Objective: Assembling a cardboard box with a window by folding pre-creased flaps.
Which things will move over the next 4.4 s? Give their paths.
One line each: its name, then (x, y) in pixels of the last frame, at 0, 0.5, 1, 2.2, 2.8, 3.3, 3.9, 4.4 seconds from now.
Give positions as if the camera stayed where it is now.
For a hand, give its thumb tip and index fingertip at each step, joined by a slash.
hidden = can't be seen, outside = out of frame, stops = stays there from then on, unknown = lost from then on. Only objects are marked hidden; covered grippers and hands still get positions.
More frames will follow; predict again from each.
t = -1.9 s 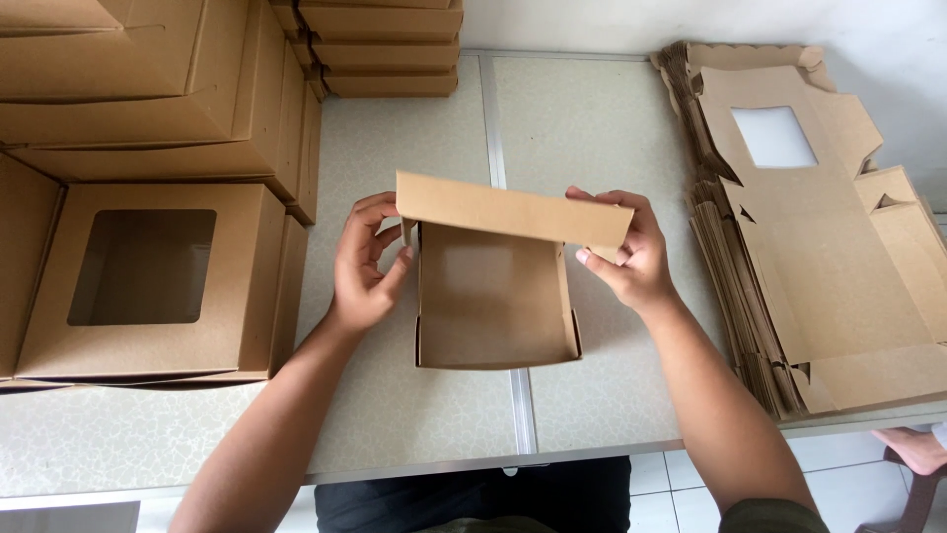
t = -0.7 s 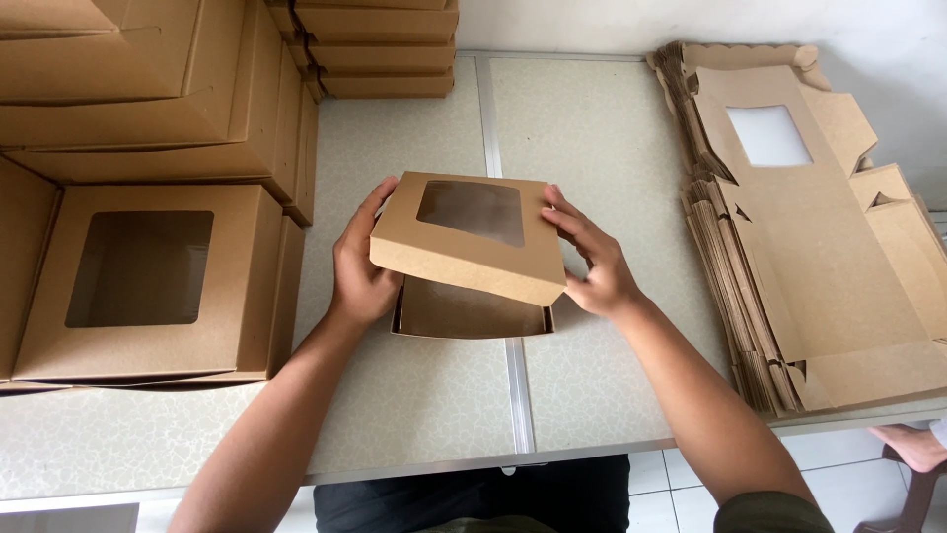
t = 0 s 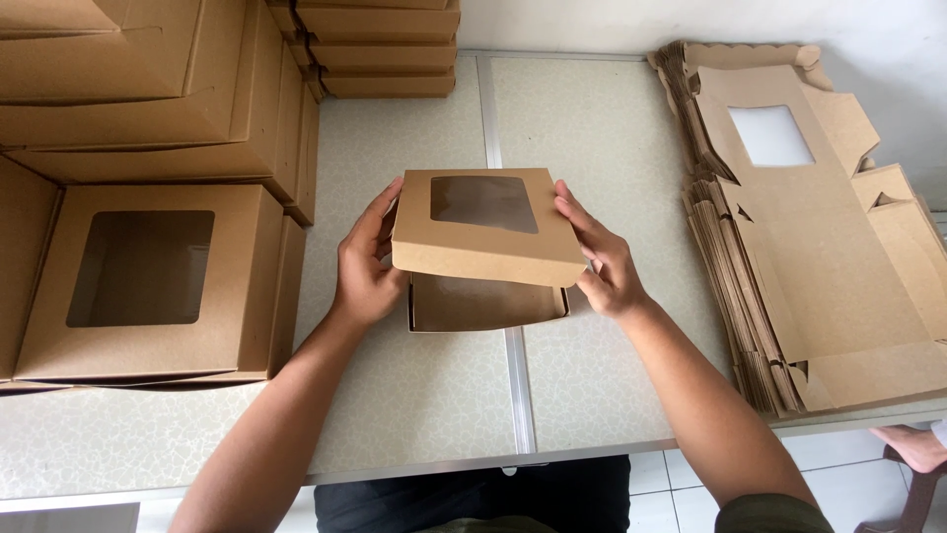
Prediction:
brown cardboard box with window: (485, 247) (512, 240) (530, 241) (523, 234) (502, 223) (479, 209) (475, 209) (484, 202)
left hand: (416, 247)/(397, 183) (448, 271)/(418, 191) (446, 270)/(433, 201) (456, 284)/(436, 207) (423, 263)/(425, 196) (396, 230)/(399, 185) (396, 221)/(402, 187) (406, 243)/(398, 181)
right hand: (569, 263)/(556, 201) (600, 221)/(574, 187) (618, 211)/(591, 182) (607, 213)/(582, 184) (578, 244)/(566, 202) (551, 251)/(550, 200) (535, 309)/(537, 211) (536, 294)/(540, 208)

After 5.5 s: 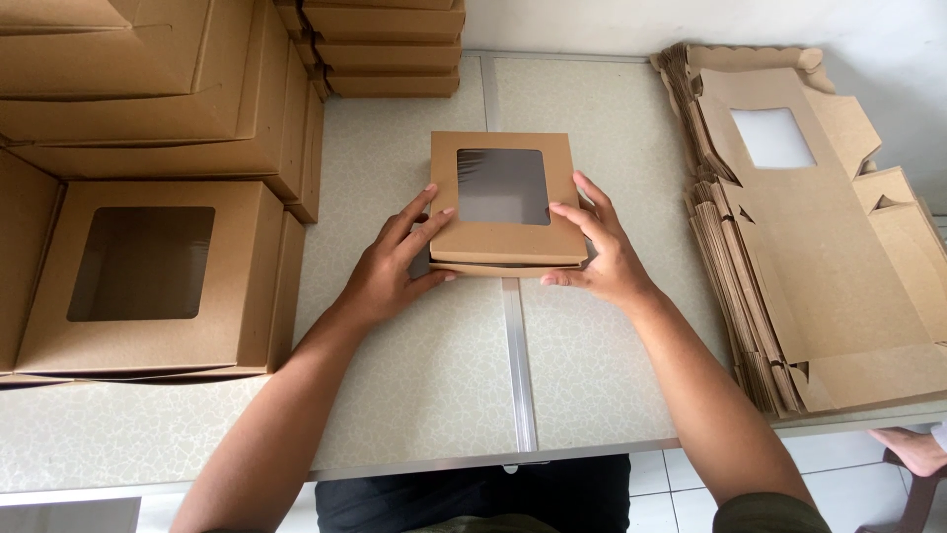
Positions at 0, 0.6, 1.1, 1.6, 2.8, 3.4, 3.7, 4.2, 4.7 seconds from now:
brown cardboard box with window: (503, 203) (503, 198) (501, 197) (496, 194) (477, 187) (484, 212) (490, 217) (496, 220) (495, 228)
left hand: (449, 277)/(452, 210) (450, 264)/(430, 243) (447, 259)/(427, 249) (444, 258)/(433, 242) (450, 244)/(388, 170) (429, 237)/(386, 170) (436, 242)/(431, 192) (442, 248)/(435, 201) (436, 251)/(434, 204)
right hand: (537, 283)/(551, 204) (542, 276)/(552, 207) (538, 276)/(549, 206) (534, 275)/(539, 210) (525, 273)/(522, 241) (534, 273)/(573, 191) (537, 271)/(585, 185) (550, 266)/(588, 196) (571, 255)/(595, 183)

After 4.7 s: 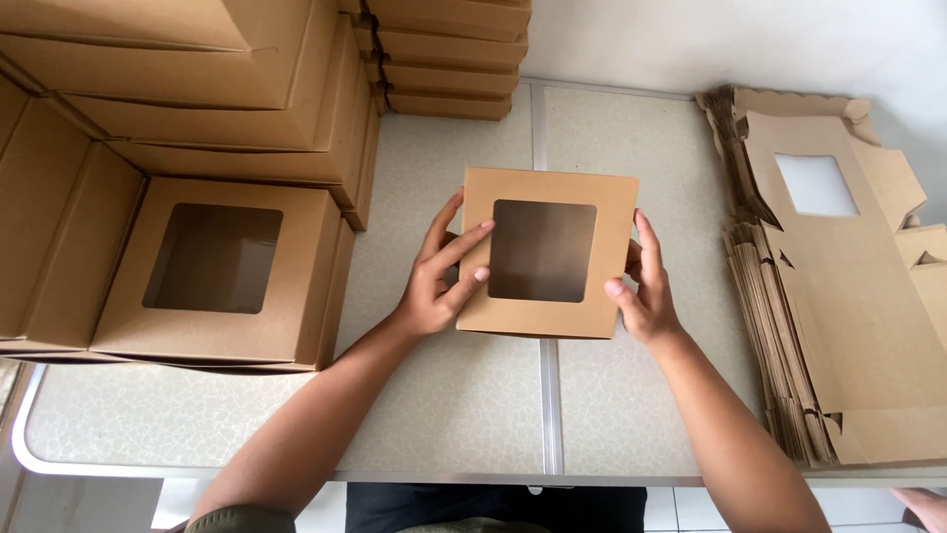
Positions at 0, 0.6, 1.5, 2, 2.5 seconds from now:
brown cardboard box with window: (543, 252) (550, 244) (209, 258) (158, 258) (147, 255)
left hand: (485, 269)/(488, 224) (490, 277)/(494, 251) (501, 281)/(493, 270) (507, 294)/(492, 282) (504, 292)/(489, 283)
right hand: (610, 283)/(639, 215) (655, 272)/(670, 216) (326, 277)/(337, 202) (275, 360)/(268, 264) (265, 354)/(259, 258)

